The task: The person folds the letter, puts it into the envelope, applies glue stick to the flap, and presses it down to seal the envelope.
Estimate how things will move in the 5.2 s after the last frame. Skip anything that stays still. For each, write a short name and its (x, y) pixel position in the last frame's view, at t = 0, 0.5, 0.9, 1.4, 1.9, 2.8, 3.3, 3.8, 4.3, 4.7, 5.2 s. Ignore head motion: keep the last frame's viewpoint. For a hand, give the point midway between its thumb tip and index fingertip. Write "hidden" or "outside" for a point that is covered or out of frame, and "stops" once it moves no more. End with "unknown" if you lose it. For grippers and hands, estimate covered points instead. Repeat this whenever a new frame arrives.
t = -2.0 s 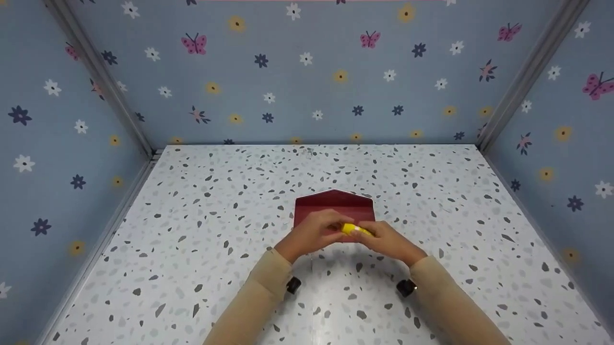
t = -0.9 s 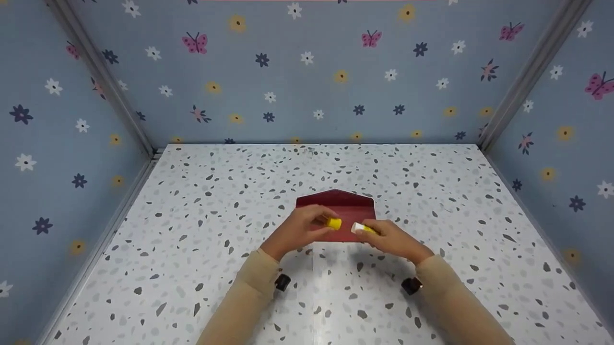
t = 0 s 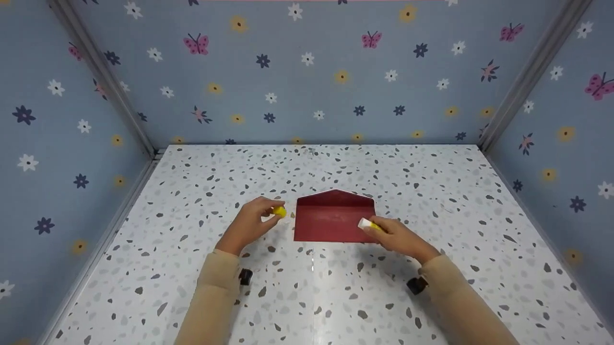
yellow glue stick: (374, 227) (374, 226) (374, 226) (373, 225) (372, 223) (362, 224) (357, 225) (352, 222) (343, 214) (341, 214) (346, 211)
yellow glue stick cap: (280, 212) (255, 213) (248, 219) stops
left hand: (276, 206) (252, 208) (245, 214) (246, 207) (266, 201) (324, 220) (343, 219) (341, 215) (332, 206) (332, 201) (336, 200)
right hand: (359, 227) (359, 226) (359, 226) (359, 225) (357, 220) (351, 222) (345, 224) (344, 223) (346, 222) (341, 224) (346, 216)

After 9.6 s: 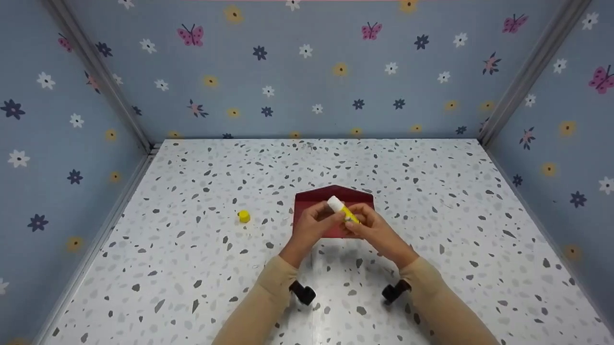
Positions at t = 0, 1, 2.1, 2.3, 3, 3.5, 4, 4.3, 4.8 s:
yellow glue stick: (346, 213) (357, 206) (367, 198) (367, 197) (368, 193) (369, 195) (367, 198) stops
left hand: (335, 206) (318, 233) stops
right hand: (339, 214) (349, 205) (359, 190) (359, 187) (360, 183) (360, 187) (357, 192) (355, 191) (352, 191)

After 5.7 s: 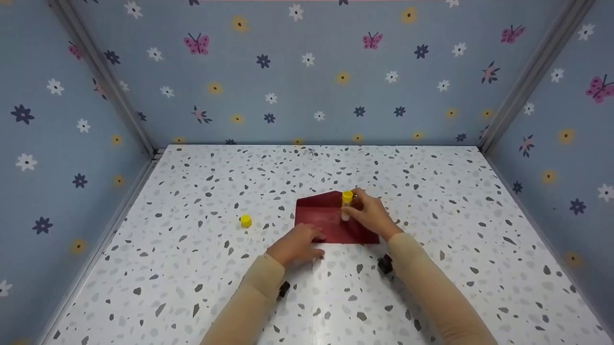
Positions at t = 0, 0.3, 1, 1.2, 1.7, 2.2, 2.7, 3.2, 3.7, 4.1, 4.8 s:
yellow glue stick: (346, 205) (342, 205) (335, 205) (333, 205) (323, 204) (315, 203) (305, 203) (303, 203) (305, 201) (308, 202) (320, 203)
right hand: (337, 197) (332, 198) (326, 198) (324, 197) (314, 196) (306, 196) (296, 197) (294, 196) (297, 192) (300, 193) (310, 195)

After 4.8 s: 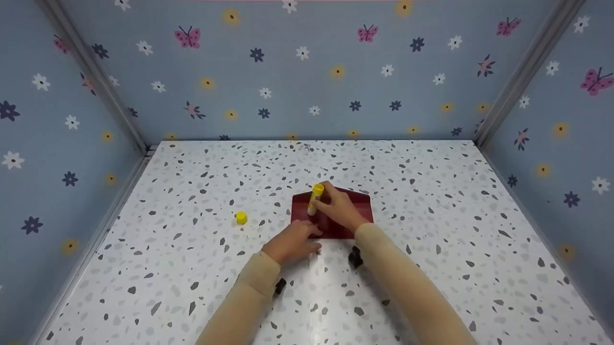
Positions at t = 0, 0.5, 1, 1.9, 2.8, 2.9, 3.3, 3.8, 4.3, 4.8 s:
yellow glue stick: (316, 198) (321, 200) (329, 201) (341, 202) (351, 200) (353, 200) (365, 199) (370, 199) (373, 198) (377, 193)
right hand: (306, 191) (312, 192) (320, 194) (331, 196) (341, 193) (343, 193) (355, 192) (360, 190) (364, 190) (366, 184)

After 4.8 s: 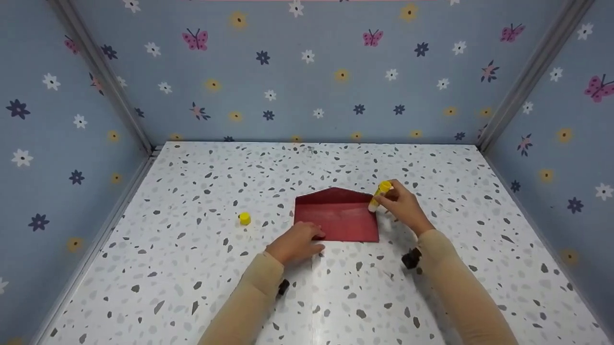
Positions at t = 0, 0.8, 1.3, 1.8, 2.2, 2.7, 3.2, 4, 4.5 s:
yellow glue stick: (380, 196) (378, 186) (378, 184) (372, 182) (359, 186) (350, 192) (348, 193) (337, 195) (336, 196)
left hand: (318, 236) (318, 237) (317, 237) (336, 222) (337, 197) (339, 191) (336, 186) (328, 184) (327, 187)
right hand: (370, 187) (369, 177) (371, 176) (368, 175) (355, 180) (347, 186) (343, 192) (337, 204) (335, 210)

